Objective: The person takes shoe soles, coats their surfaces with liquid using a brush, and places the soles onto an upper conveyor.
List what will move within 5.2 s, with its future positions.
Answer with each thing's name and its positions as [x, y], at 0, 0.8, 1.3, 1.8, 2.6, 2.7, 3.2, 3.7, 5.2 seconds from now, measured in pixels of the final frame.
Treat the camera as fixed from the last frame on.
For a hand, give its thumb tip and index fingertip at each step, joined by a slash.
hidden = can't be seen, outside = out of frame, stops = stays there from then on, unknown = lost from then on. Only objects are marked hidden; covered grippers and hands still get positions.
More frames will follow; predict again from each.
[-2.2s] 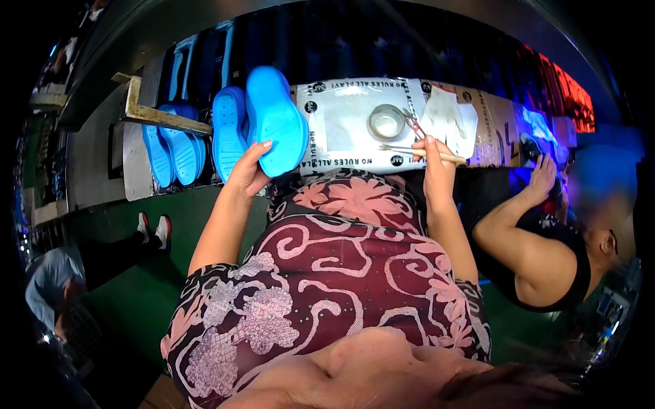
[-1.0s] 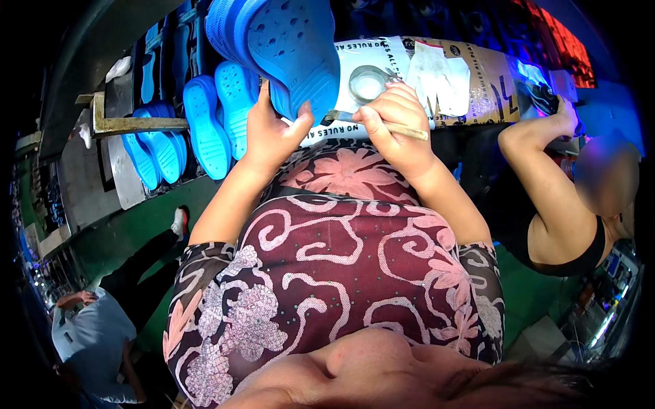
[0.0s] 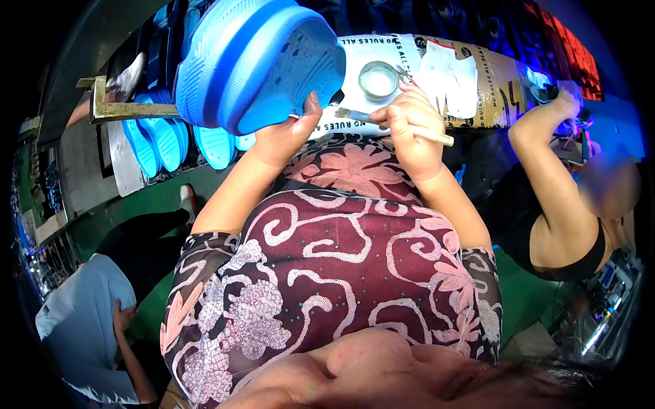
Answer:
wooden-handled brush: [394, 125] [433, 128] [423, 125] [394, 110] [396, 102] [393, 88] [356, 80] [352, 82] [310, 112]
blue shoe sole: [268, 67] [311, 27] hidden hidden hidden hidden hidden hidden hidden
blue shoe sole: [213, 138] [213, 138] [213, 138] [164, 145] [180, 143] [180, 143] [202, 130] [206, 117] [211, 84]
left hand: [317, 92]/[312, 68] [308, 111]/[304, 42] unknown
right hand: [384, 111]/[379, 121] [436, 113]/[422, 119] [431, 111]/[414, 118] [400, 93]/[387, 103] [394, 88]/[383, 91] [390, 77]/[378, 82] [344, 75]/[350, 79] [344, 75]/[348, 77] [298, 103]/[302, 108]

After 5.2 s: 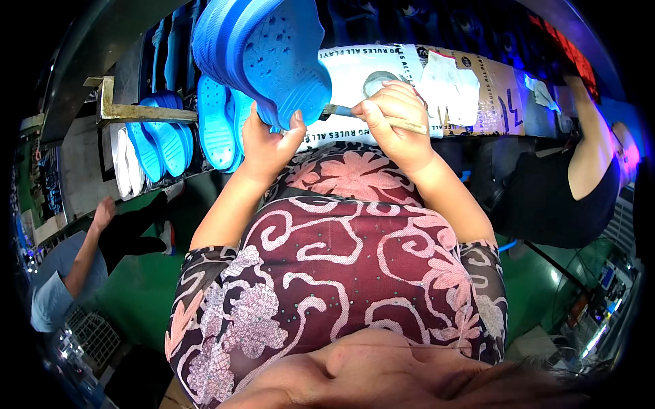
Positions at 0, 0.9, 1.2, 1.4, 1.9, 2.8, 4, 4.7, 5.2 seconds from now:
wooden-handled brush: [376, 118] [379, 117] [383, 126] [411, 120] [438, 134] [408, 115] [374, 118] [367, 119] [365, 123]
blue shoe sole: [271, 61] [292, 65] [291, 60] [247, 28] hidden hidden hidden hidden hidden
blue shoe sole: [244, 118] [244, 118] [244, 118] [244, 118] [244, 118] [244, 118] [288, 51] [278, 57] [275, 82]
left hand: [299, 114]/[280, 92] [303, 117]/[288, 95] [304, 109]/[288, 86] [293, 99]/[274, 75] unknown
right hand: [366, 105]/[365, 112] [372, 102]/[368, 113] [369, 118]/[373, 120] [402, 109]/[401, 116] [440, 120]/[427, 124] [413, 101]/[400, 110] [363, 104]/[360, 115] [356, 108]/[358, 115] [353, 111]/[353, 120]

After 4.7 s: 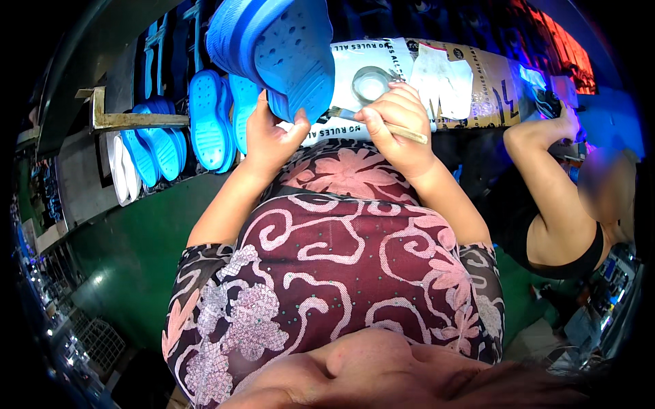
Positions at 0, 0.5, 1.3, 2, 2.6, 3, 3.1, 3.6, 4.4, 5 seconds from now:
wooden-handled brush: [378, 124] [376, 127] [430, 123] [418, 122] [388, 106] [389, 109] [391, 107] [360, 108] [359, 124] [361, 118]
blue shoe sole: [281, 56] [279, 84] outside hidden hidden hidden hidden hidden hidden hidden
blue shoe sole: [208, 120] [208, 120] [208, 120] [208, 120] [208, 120] [152, 118] [147, 113] [221, 46] [227, 61] [216, 73]
left hand: [302, 113]/[286, 85] [313, 114]/[305, 81] [293, 91]/[280, 47] unknown
right hand: [367, 112]/[368, 119] [364, 116]/[363, 124] [419, 105]/[410, 116] [421, 105]/[404, 113] [394, 87]/[380, 101] [393, 90]/[381, 103] [392, 88]/[380, 101] [350, 88]/[345, 103] [343, 112]/[344, 120] [348, 103]/[345, 117]

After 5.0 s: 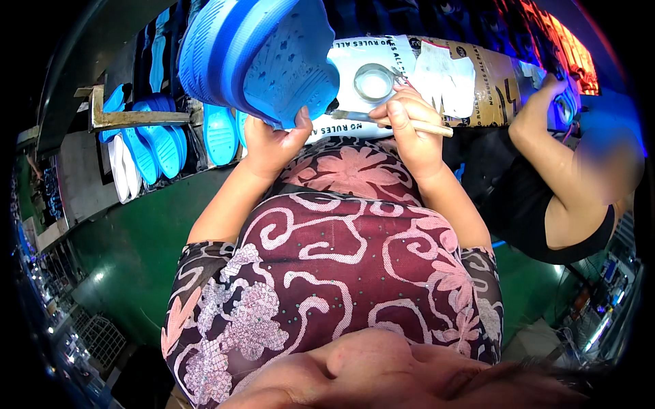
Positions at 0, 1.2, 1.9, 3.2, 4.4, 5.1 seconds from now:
wooden-handled brush: [392, 122] [427, 126] [402, 104] [391, 77] [401, 80] [370, 96]
blue shoe sole: [220, 133] [220, 133] [184, 113] [206, 55] [215, 31] [214, 33]
right hand: [383, 107]/[377, 119] [435, 112]/[417, 118] [408, 86]/[392, 100] [386, 65]/[384, 71] [418, 61]/[389, 71] [358, 78]/[356, 91]

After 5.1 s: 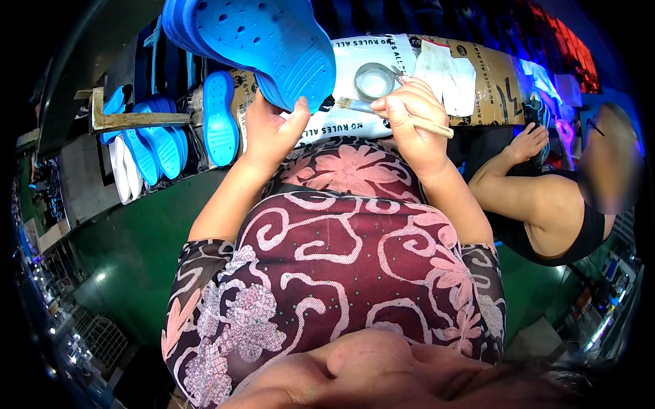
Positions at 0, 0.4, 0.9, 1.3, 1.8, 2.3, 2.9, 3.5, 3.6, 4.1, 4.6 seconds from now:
wooden-handled brush: [395, 116] [393, 116] [385, 117] [375, 119] [439, 121] [437, 123] [391, 104] [404, 107] [390, 102] [353, 111] [351, 110]
blue shoe sole: [261, 46] [265, 51] [258, 59] [261, 65] outside hidden hidden hidden hidden hidden hidden
blue shoe sole: [220, 119] [220, 119] [220, 119] [220, 119] [220, 119] [220, 119] [220, 119] [184, 106] [201, 90] [255, 44] [265, 48]
left hand: [303, 100]/[292, 78] [305, 105]/[296, 85] [307, 108]/[301, 83] [307, 104]/[305, 82] [297, 88]/[281, 35] unknown
right hand: [386, 100]/[382, 109] [379, 102]/[379, 107] [373, 100]/[369, 111] [363, 107]/[369, 112] [423, 103]/[420, 113] [442, 112]/[430, 114] [391, 90]/[378, 98] [405, 89]/[390, 101] [397, 84]/[382, 96] [342, 95]/[341, 109] [342, 93]/[342, 106]

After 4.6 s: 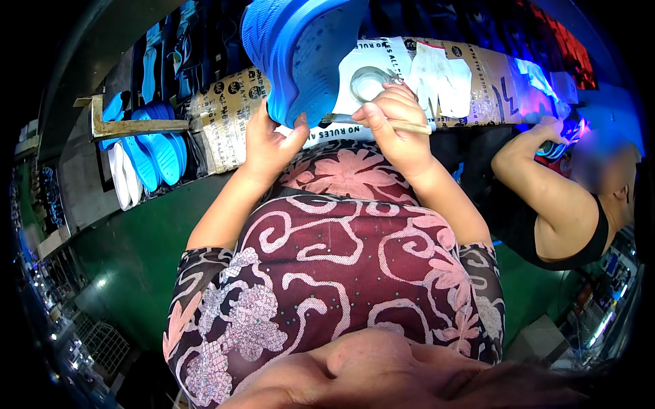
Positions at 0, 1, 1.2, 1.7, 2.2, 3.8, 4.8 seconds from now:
wooden-handled brush: [378, 123] [372, 124] [381, 129] [455, 141] [439, 137] [401, 112] [375, 122]
blue shoe sole: [302, 56] [322, 64] [344, 68] [526, 103] hidden hidden hidden
blue shoe sole: [162, 149] [162, 149] [162, 149] [162, 149] [162, 149] [240, 110] [262, 55]
left hand: [302, 119]/[289, 93] [304, 118]/[289, 93] [307, 114]/[293, 87] [395, 131]/[403, 60] [576, 35]/[567, 16] [245, 149]/[240, 144] [298, 107]/[278, 82]
right hand: [369, 105]/[367, 117] [359, 113]/[362, 120] [363, 118]/[370, 121] [450, 122]/[436, 127] [444, 123]/[430, 128] [403, 97]/[391, 108] [362, 109]/[360, 117]

